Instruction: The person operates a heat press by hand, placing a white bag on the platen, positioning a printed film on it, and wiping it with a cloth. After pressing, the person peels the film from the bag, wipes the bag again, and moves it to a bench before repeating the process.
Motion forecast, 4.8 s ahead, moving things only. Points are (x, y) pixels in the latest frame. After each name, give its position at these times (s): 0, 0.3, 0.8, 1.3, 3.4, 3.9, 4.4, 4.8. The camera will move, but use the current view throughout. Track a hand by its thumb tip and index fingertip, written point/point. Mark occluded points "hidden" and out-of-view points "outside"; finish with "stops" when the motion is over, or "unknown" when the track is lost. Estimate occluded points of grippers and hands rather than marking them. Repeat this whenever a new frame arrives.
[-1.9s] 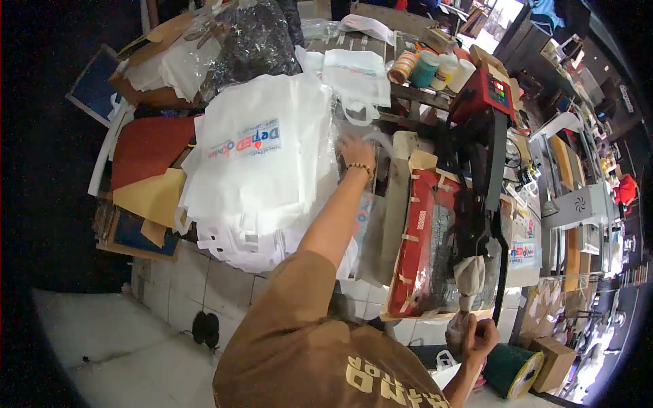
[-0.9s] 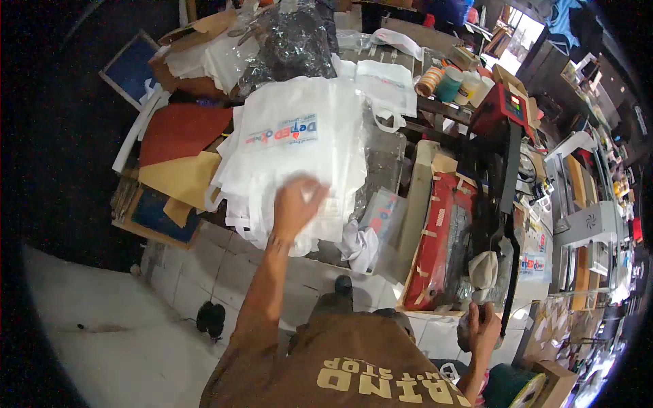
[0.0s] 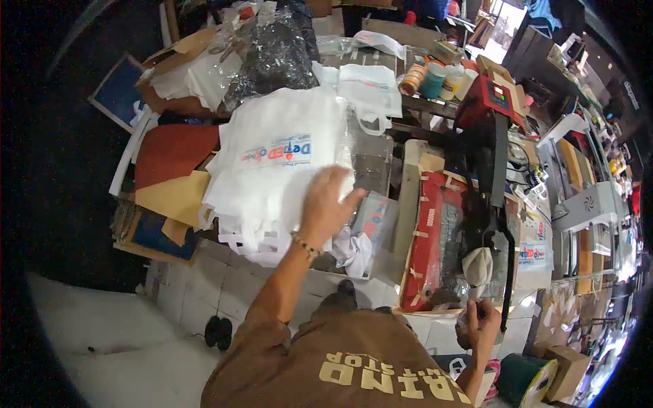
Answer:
heat press upper platen with lever handle: (471, 241) (477, 246) (484, 250) (488, 248) hidden hidden hidden (551, 163)
crumpled white wiping cloth: (352, 251) (352, 251) (352, 251) (352, 251) (352, 251) (352, 251) (424, 270) (488, 282)
left hand: (363, 193)/(349, 173) (473, 251)/(465, 225) (496, 238)/(476, 219) (497, 235)/(479, 223) unknown
right hand: (471, 301)/(475, 307) (472, 305)/(474, 308) (469, 339)/(477, 320) (469, 351)/(479, 329) unknown

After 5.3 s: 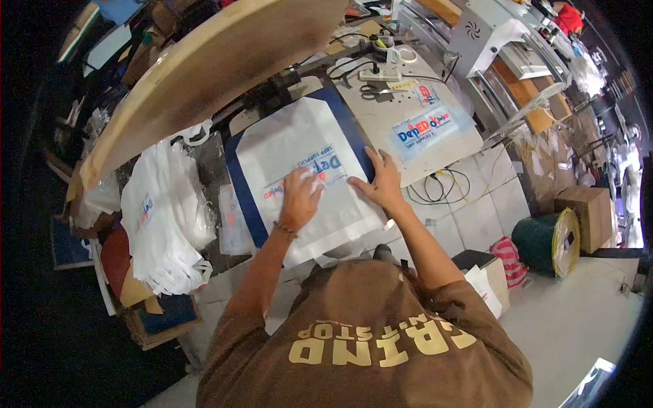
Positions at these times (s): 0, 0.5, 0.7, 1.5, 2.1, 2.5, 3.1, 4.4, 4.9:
crumpled white wiping cloth: (314, 182) (321, 163) (306, 190) (315, 160) (322, 161) (313, 163) (312, 169) (266, 194) (305, 166)
left hand: (309, 181)/(308, 170) (318, 171)/(321, 159) (303, 190)/(311, 179) (317, 158)/(321, 149) (322, 161)/(326, 150) (318, 161)/(319, 151) (315, 168)/(315, 156) (278, 198)/(272, 190) (309, 171)/(308, 160)
right hand: (352, 179)/(372, 143) (352, 180)/(369, 145) (352, 180)/(369, 145) (351, 182)/(356, 152) stops

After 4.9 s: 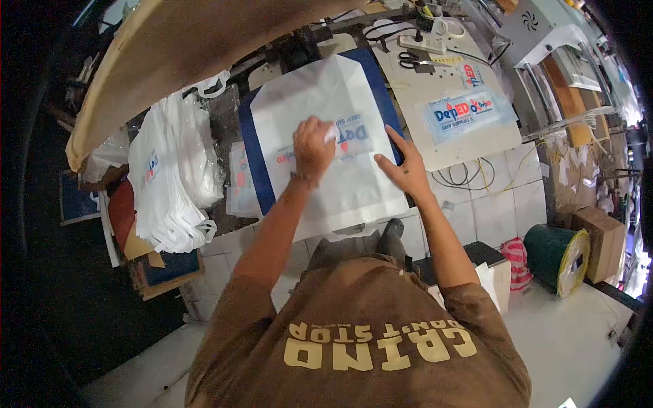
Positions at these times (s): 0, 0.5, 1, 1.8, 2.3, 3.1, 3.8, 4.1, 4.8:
crumpled white wiping cloth: (329, 133) (348, 126) (354, 119) (352, 123) (338, 154) (389, 196) (391, 192) (393, 190) (396, 189)
left hand: (332, 138)/(333, 126) (349, 131)/(350, 120) (357, 127)/(358, 115) (350, 123)/(348, 113) (342, 153)/(338, 145) (281, 153)/(270, 144) (317, 182)/(316, 181) (323, 184)/(322, 185) (302, 161)/(298, 148)
right hand: (379, 158)/(389, 128) (378, 158)/(389, 127) (379, 158)/(390, 126) (378, 156)/(389, 126) (380, 154)/(394, 125) (387, 184)/(391, 176) (391, 183)/(393, 176) stops

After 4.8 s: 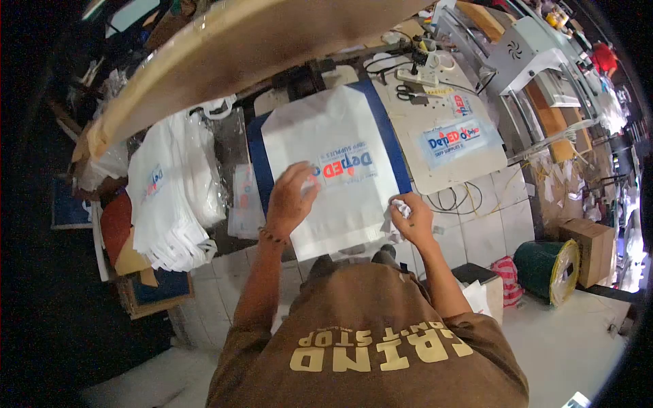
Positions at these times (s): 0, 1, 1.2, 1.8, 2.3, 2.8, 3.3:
heat press upper platen with lever handle: (245, 49) (285, 121) (387, 212) (339, 173) (311, 200) (296, 197) (298, 191)
crumpled white wiping cloth: (400, 208) (447, 225) (523, 228) (360, 279) (356, 279) (181, 180) (214, 170)
right hand: (395, 206)/(395, 198) (449, 194)/(446, 189) (495, 182)/(489, 169) (344, 261)/(343, 252) (370, 246)/(345, 206) (309, 281)/(324, 257) (317, 267)/(344, 262)

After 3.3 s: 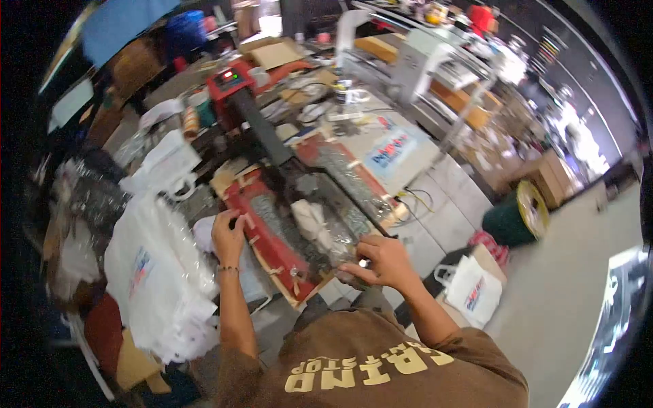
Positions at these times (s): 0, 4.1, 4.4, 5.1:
heat press upper platen with lever handle: (306, 209) hidden hidden (336, 203)

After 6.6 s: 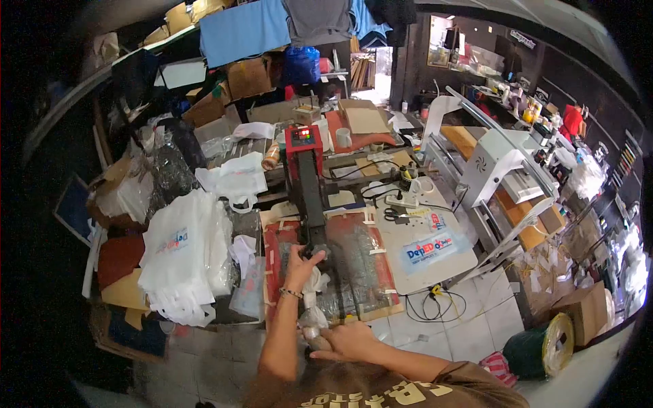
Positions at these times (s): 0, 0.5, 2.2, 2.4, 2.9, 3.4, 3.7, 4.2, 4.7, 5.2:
heat press upper platen with lever handle: (326, 265) (326, 263) (327, 261) (323, 253) (309, 215) (297, 184) (295, 171) stops
crumpled white wiping cloth: (243, 252) (243, 252) (243, 252) (243, 252) (243, 252) (242, 246) (247, 253) (305, 296) (333, 267) (319, 262)
left hand: (323, 250)/(306, 245) (322, 248)/(305, 244) (314, 235)/(301, 233) (296, 221)/(298, 226) unknown
right hand: (313, 355)/(330, 335) (313, 354)/(331, 335) (309, 359)/(330, 333) (303, 355)/(327, 315) unknown

